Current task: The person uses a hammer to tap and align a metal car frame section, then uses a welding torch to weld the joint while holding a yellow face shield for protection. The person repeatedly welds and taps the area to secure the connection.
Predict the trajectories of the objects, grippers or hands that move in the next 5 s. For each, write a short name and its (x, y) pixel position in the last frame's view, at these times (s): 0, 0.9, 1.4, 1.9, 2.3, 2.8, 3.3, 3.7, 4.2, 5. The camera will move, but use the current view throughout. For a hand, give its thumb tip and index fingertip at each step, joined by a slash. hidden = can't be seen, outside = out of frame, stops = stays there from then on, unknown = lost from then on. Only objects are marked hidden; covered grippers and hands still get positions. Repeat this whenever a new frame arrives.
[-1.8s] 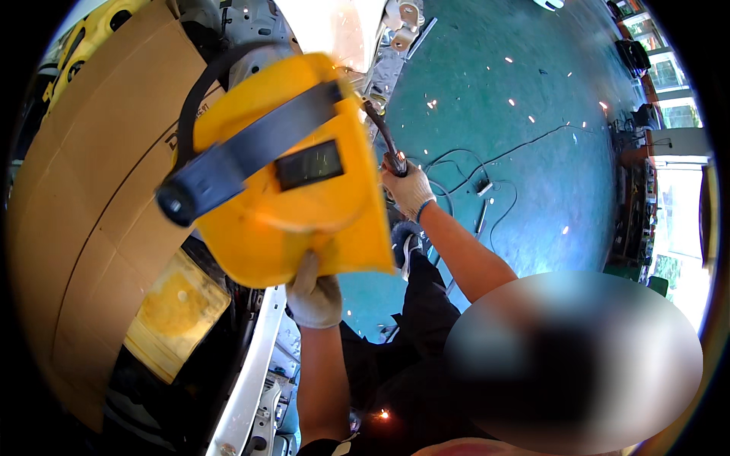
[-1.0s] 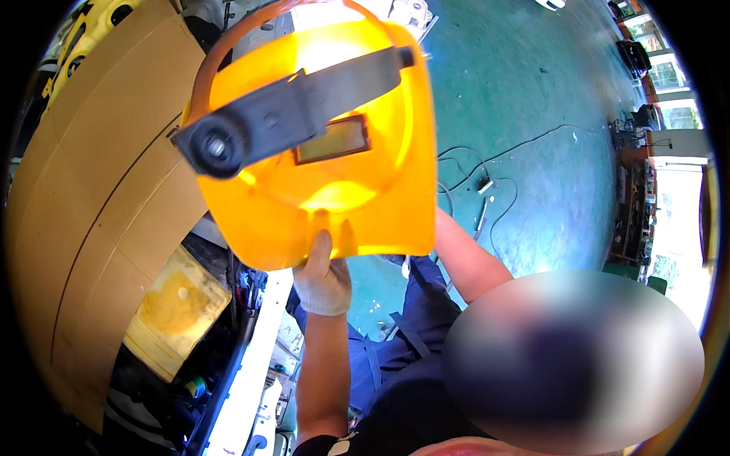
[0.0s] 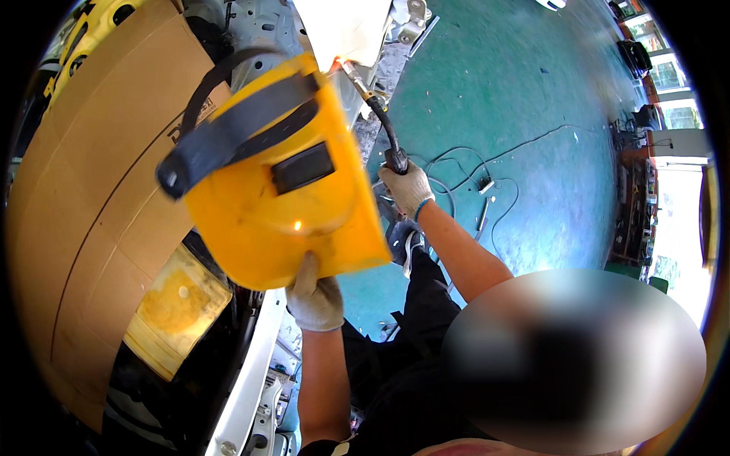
yellow welding face shield: (285, 182) (260, 235) (281, 195) (321, 159) (258, 233) (311, 179) (272, 208) (267, 225) (345, 148) (272, 235)
left hand: (308, 255)/(300, 231) (294, 295)/(286, 274) (306, 270)/(297, 248) (339, 245)/(328, 221) (290, 292)/(287, 272) (327, 262)/(316, 238) (308, 276)/(302, 254) (300, 286)/(295, 266) (347, 243)/(332, 221) (304, 294)/(297, 274)

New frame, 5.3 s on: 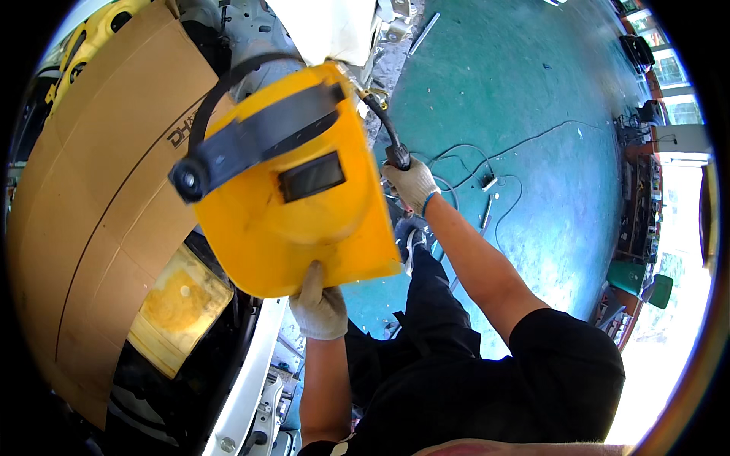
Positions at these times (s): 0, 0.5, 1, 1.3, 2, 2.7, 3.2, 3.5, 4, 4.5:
yellow welding face shield: (294, 186) (324, 148) (300, 265) (272, 255) (289, 205) (313, 227) (295, 272) (289, 269) (284, 257) (290, 194)
left hand: (313, 263)/(305, 242) (330, 242)/(317, 219) (327, 320)/(313, 305) (303, 311)/(289, 292) (310, 281)/(300, 259) (338, 299)/(331, 285) (319, 321)/(310, 304) (313, 319)/(308, 302) (307, 311)/(302, 293) (306, 275)/(301, 255)
right hand: (384, 168)/(389, 170) (378, 168)/(378, 164) (388, 165)/(390, 162) (389, 164)/(390, 161) (389, 166)/(393, 167) (401, 182)/(400, 179) (394, 180)/(397, 177) (389, 168)/(392, 164) stops

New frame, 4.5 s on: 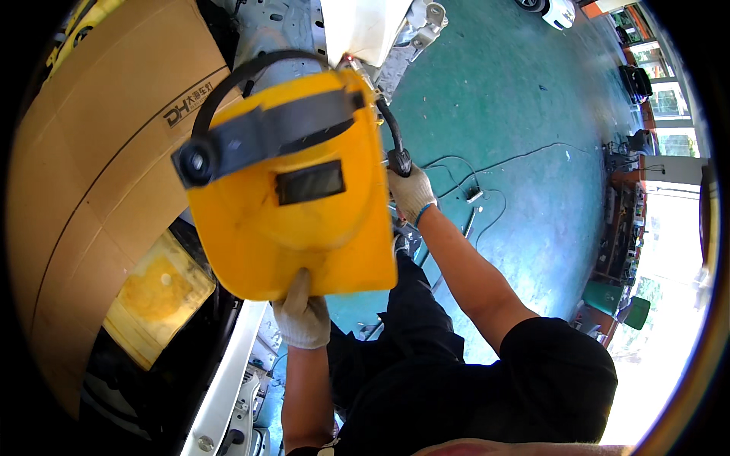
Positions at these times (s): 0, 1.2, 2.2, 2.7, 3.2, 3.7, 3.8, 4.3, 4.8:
yellow welding face shield: (291, 188) (290, 285) (316, 137) (278, 272) (287, 285) (284, 277) (285, 270) (292, 197) (343, 153)
black welding torch: (394, 130) (397, 127) (397, 161) (397, 176) (395, 137) (400, 127) stops
left hand: (302, 272)/(295, 252) (309, 336)/(311, 321) (312, 237)/(317, 214) (306, 323)/(301, 309) (310, 335)/(307, 324) (306, 329)/(301, 318) (299, 326)/(298, 312) (300, 276)/(288, 254) (327, 238)/(318, 217)
right hand: (384, 172)/(388, 175) (386, 172)/(389, 168) (365, 169)/(364, 166) (398, 211)/(396, 210) (387, 180)/(389, 179) (390, 168)/(394, 170) (390, 169)/(394, 171) (388, 170)/(392, 171) (381, 168)/(382, 167)

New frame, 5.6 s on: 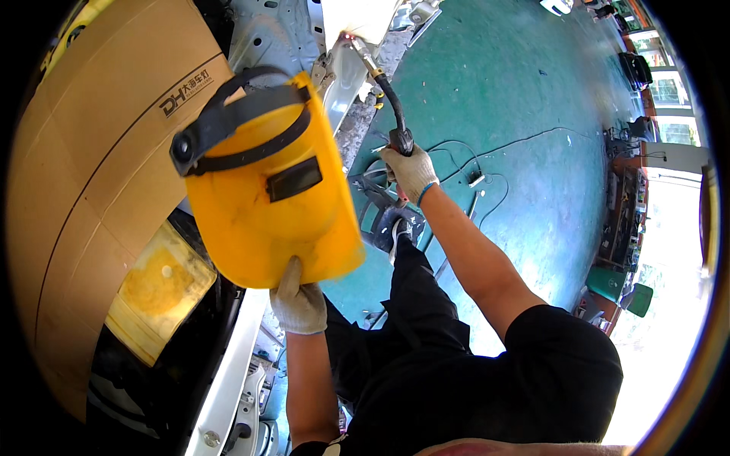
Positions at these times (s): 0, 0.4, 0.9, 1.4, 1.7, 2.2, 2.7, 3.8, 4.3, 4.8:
yellow welding face shield: (271, 188) (355, 126) (249, 217) (301, 165) (345, 132) (259, 203) (349, 125) (286, 166) (326, 129) (243, 206)
left hand: (292, 259)/(281, 238) (343, 216)/(328, 194) (283, 276)/(271, 257) (309, 246)/(296, 222) (333, 224)/(321, 201) (287, 268)/(277, 247) (339, 217)/(324, 195) (303, 244)/(294, 221) (327, 223)/(316, 200) (276, 270)/(272, 249)

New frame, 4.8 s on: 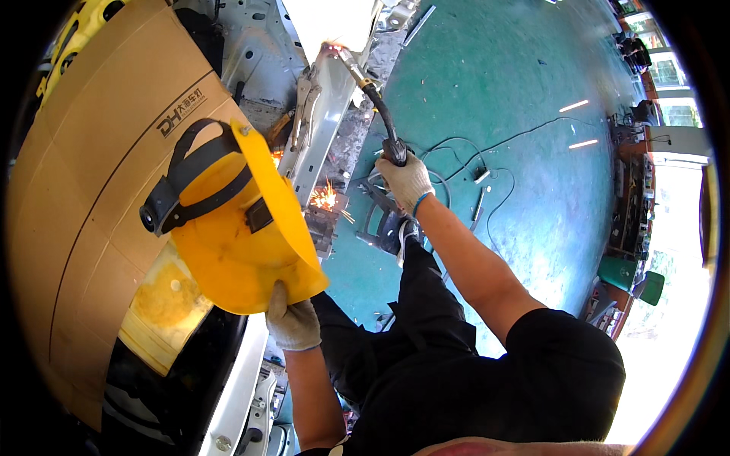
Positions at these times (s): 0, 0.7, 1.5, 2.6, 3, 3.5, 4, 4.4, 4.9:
yellow welding face shield: (242, 222) (323, 139) (275, 261) (291, 319) (291, 312) (308, 301) stops
black welding torch: (388, 120) (370, 192) (354, 260) (351, 300) stops
metal hammer: hidden hidden hidden hidden (350, 215) (353, 73) (351, 73) (353, 65) (352, 66)
left hand: (277, 283)/(273, 262) (326, 227)/(315, 202) (316, 310)/(317, 289) (299, 356)/(305, 340) (302, 347)/(307, 333) (311, 337)/(317, 323) stops
right hand: (378, 162)/(384, 165) (379, 159)/(378, 153) (366, 279)/(368, 267) (263, 210)/(262, 208) (371, 227)/(372, 221) (377, 81)/(386, 70) (367, 76)/(382, 72) (367, 70)/(388, 67) (362, 73)/(381, 69)

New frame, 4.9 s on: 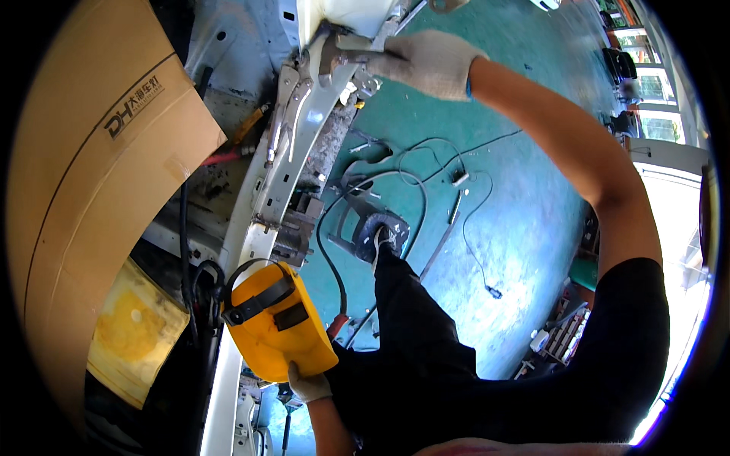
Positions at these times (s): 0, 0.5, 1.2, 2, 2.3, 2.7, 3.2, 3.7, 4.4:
yellow welding face shield: (279, 323) (278, 322) (279, 322) (278, 320) (278, 321) (277, 323) (256, 337) (269, 273) (245, 310)
black welding torch: (335, 327) (335, 327) (335, 327) (335, 327) (335, 327) (335, 327) (335, 327) (334, 330) (414, 117)
metal hammer: (355, 56) (355, 56) (361, 66) (373, 65) (375, 68) (377, 69) (236, 221) hidden hidden
right hand: (370, 67)/(391, 64) (372, 70)/(394, 65) (379, 80)/(396, 75) (387, 79)/(410, 78) (391, 81)/(414, 80) (395, 81)/(419, 87) (264, 246)/(254, 233) (345, 342)/(321, 319) (405, 174)/(406, 164)

